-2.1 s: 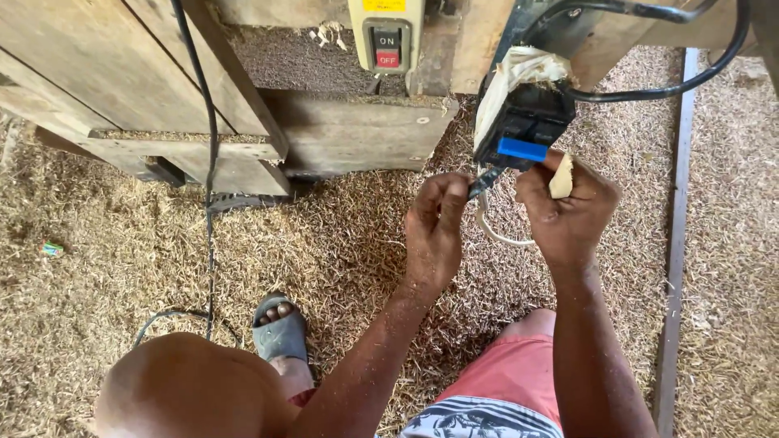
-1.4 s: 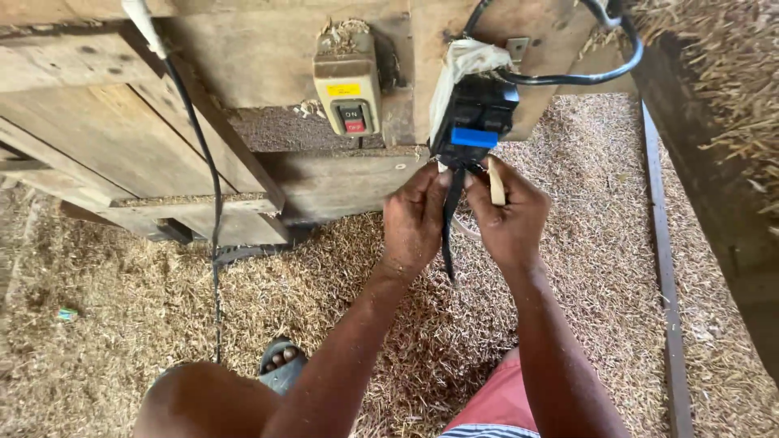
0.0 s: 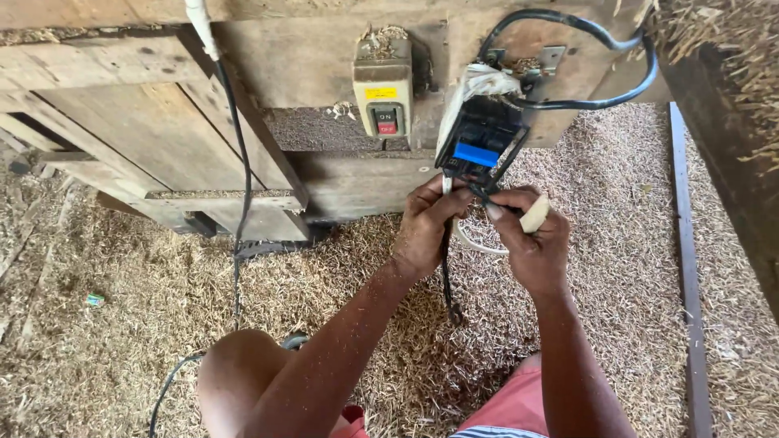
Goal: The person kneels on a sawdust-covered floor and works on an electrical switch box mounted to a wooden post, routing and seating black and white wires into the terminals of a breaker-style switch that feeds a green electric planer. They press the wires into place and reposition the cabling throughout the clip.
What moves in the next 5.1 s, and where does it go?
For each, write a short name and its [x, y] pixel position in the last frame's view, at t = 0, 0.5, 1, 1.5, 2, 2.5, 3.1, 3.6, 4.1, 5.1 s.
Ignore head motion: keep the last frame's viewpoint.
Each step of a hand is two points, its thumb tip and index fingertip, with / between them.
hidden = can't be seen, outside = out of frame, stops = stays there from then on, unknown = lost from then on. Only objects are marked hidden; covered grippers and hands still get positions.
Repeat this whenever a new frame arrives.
black circuit breaker with blue lever: [482, 133] [498, 137] [499, 147] [504, 146] [495, 143] [512, 151] [499, 156] [502, 154] [503, 151] [474, 124]
flat wooden stick: [533, 217] [539, 216] [528, 228] [544, 211] [533, 212] [545, 196] [548, 223] [564, 202] [555, 192] [558, 193]
black rubber strip: [477, 195] [488, 193] [481, 200] [482, 205] [485, 202] [490, 214] [480, 224] [497, 213] [495, 215] [495, 192]
white wire: [469, 242] [467, 248] [464, 253] [460, 251] [465, 250] [474, 265] [477, 257] [489, 257] [502, 257] [589, 241]
left hand: [465, 194]/[471, 188] [482, 200]/[487, 189] [488, 207]/[491, 192] [486, 209]/[489, 201] [483, 195]/[485, 201] [485, 201]/[490, 203] [488, 195]/[489, 192] [491, 193]/[498, 194] [495, 192]/[503, 194] [488, 176]/[486, 184]
right hand: [493, 206]/[492, 202] [511, 200]/[508, 191] [503, 202]/[510, 190] [505, 206]/[504, 197] [509, 200]/[509, 193] [501, 207]/[502, 199] [520, 211]/[518, 208] [518, 204]/[513, 202] [517, 203]/[518, 205] [519, 198]/[512, 202]

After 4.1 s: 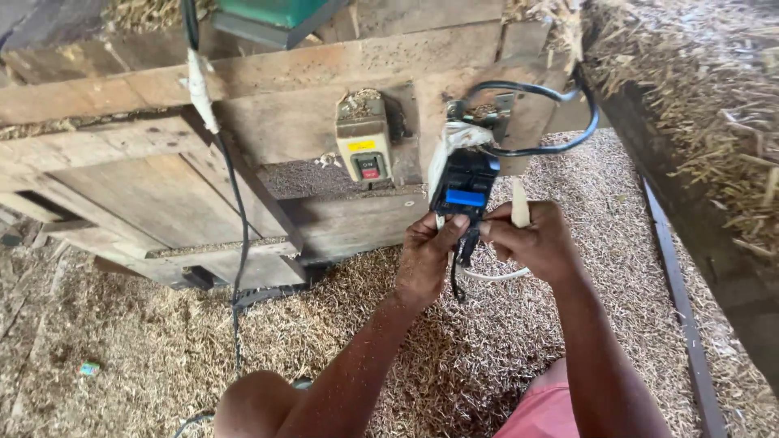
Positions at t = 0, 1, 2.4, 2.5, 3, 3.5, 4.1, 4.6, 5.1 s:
black circuit breaker with blue lever: [466, 180] [436, 162] [467, 173] [469, 176] [474, 180] [471, 180] [466, 175] [472, 180] [478, 180]
flat wooden stick: [520, 209] [523, 209] [520, 210] [558, 200] [522, 205] [502, 227] [541, 215] [505, 228] [487, 227]
black rubber strip: [470, 238] [467, 217] [478, 221] [490, 213] [476, 229] [509, 201] [496, 195] [466, 234] [468, 246]
white wire: [481, 276] [549, 251] [486, 271] [492, 272] [489, 275] [483, 277] [478, 275] [479, 281] [479, 282]
left hand: [465, 219]/[472, 219] [457, 205]/[457, 212] [470, 216]/[470, 216] [470, 216]/[470, 213] [473, 224]/[478, 214] [472, 224]/[475, 211] [469, 218]/[469, 210] [467, 216]/[472, 207] [472, 218]/[479, 217]
right hand: [488, 224]/[489, 225] [490, 219]/[484, 223] [496, 215]/[495, 206] [507, 206]/[504, 199] [497, 212]/[492, 210] [488, 224]/[489, 224] [504, 214]/[495, 204] [490, 220]/[490, 206] [472, 216]/[482, 207]

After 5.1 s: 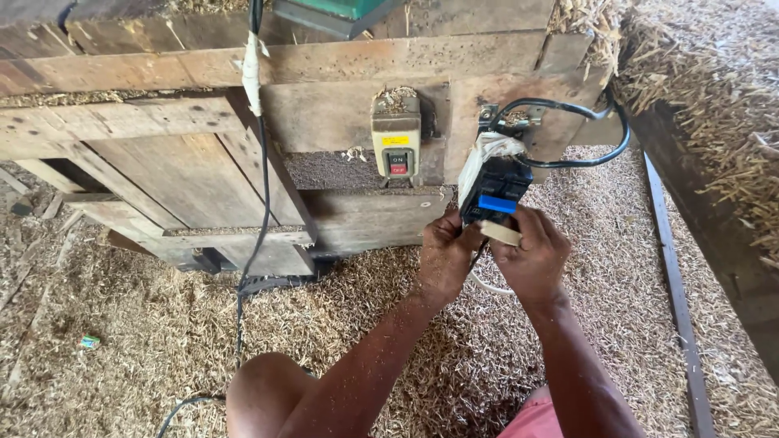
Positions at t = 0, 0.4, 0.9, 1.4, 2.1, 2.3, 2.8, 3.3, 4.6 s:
flat wooden stick: [500, 234] [532, 237] [533, 244] [535, 240] [543, 241] [546, 223] [544, 221] [547, 218] [511, 251]
black rubber strip: [480, 249] [479, 247] [484, 237] [488, 226] [519, 220] [520, 208] [521, 204] [519, 200] [518, 193]
left hand: [486, 222]/[493, 222] [490, 219]/[493, 216] [490, 221]/[496, 221] [479, 223]/[482, 216] [479, 217]/[486, 210] [480, 226]/[484, 218] [479, 228]/[481, 233] stops
right hand: [486, 221]/[497, 213] [518, 221]/[521, 210] [516, 223]/[516, 216] [503, 229]/[502, 226] [514, 223]/[508, 219] [517, 212]/[513, 219] [510, 214]/[508, 225] [512, 211]/[505, 224] [503, 227]/[507, 217]

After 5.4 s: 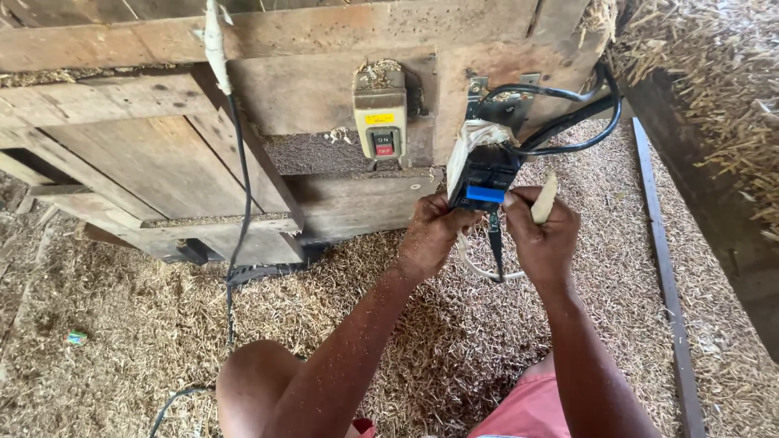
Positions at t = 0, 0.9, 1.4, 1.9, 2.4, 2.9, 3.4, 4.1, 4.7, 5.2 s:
black circuit breaker with blue lever: [484, 173] [485, 173] [486, 175] [475, 172] [474, 177] [478, 173] [490, 172] [472, 162] [472, 171] [475, 168]
flat wooden stick: [543, 203] [539, 207] [531, 194] [535, 211] [528, 219] [543, 213] [536, 211] [549, 235] [540, 198] [540, 225]
black rubber strip: [517, 156] [529, 165] [526, 169] [518, 168] [516, 183] [512, 191] [509, 220] [498, 196] [502, 184] [497, 206]
left hand: [476, 211]/[482, 212] [481, 213]/[485, 199] [482, 215]/[487, 203] [469, 208]/[474, 210] [474, 215]/[475, 202] [471, 210]/[467, 193] [468, 210]/[459, 180] [450, 199]/[447, 171] [468, 212]/[459, 180] [471, 205]/[462, 177]
right hand: [511, 197]/[506, 197] [502, 207]/[503, 197] [507, 207]/[503, 207] [504, 209]/[501, 197] [495, 211]/[495, 204] [506, 214]/[504, 211] [517, 198]/[511, 192] [521, 232]/[524, 225] [499, 196]/[502, 200] [505, 217]/[507, 220]

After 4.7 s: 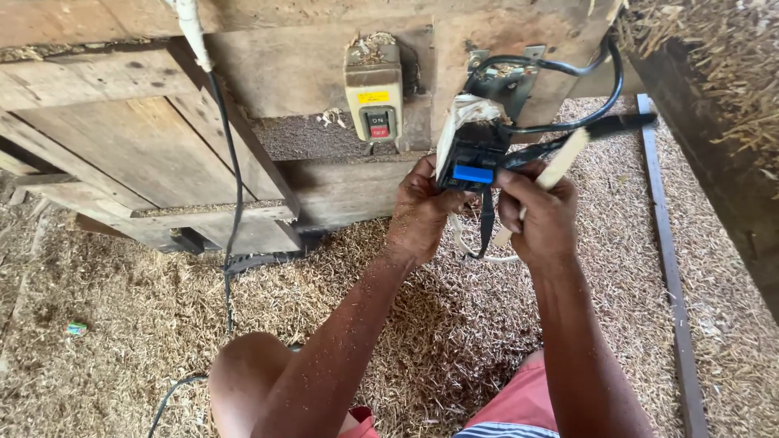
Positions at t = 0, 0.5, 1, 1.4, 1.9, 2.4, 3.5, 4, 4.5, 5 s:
flat wooden stick: [547, 179] [546, 207] [537, 222] [535, 186] [565, 188] [533, 216] [554, 188] [519, 203] [534, 185] [531, 159]
black rubber strip: [506, 164] [500, 188] [507, 176] [489, 207] [497, 212] [508, 165] [515, 154] [520, 174] [521, 179] [535, 162]
left hand: [470, 194]/[460, 160] [473, 188]/[464, 158] [474, 193]/[472, 166] [478, 193]/[466, 158] [474, 196]/[463, 162] [472, 192]/[460, 159] [468, 194]/[461, 163] [475, 200]/[461, 163] [479, 198]/[462, 161] [488, 199]/[467, 158]
right hand: [503, 177]/[506, 181] [509, 199]/[511, 203] [514, 197]/[512, 193] [506, 190]/[499, 178] [515, 188]/[545, 160] [501, 201]/[499, 188] [509, 186]/[505, 179] [501, 192]/[495, 187] [503, 193]/[495, 178] [496, 183]/[497, 170]

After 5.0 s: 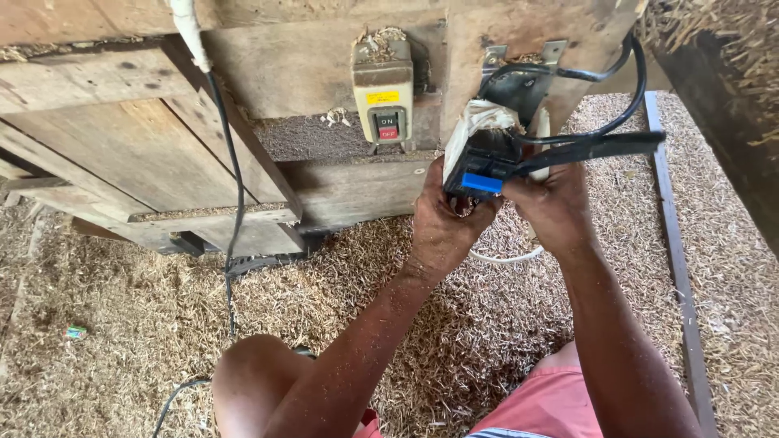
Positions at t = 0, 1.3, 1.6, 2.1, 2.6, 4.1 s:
flat wooden stick: [540, 156] [530, 198] [536, 209] [541, 205] [536, 209] [576, 232]
black rubber strip: [545, 159] [548, 164] [546, 157] [548, 181] [561, 133] [525, 229]
left hand: [496, 199]/[475, 157] [481, 202]/[453, 136] [483, 198]/[449, 134] [483, 201]/[446, 130] [490, 200]/[459, 134] [460, 198]/[446, 133]
right hand: [505, 181]/[505, 168] [514, 197]/[500, 188] [520, 192]/[519, 197] [516, 201]/[513, 210] [534, 179]/[524, 180] [565, 202]/[541, 208]

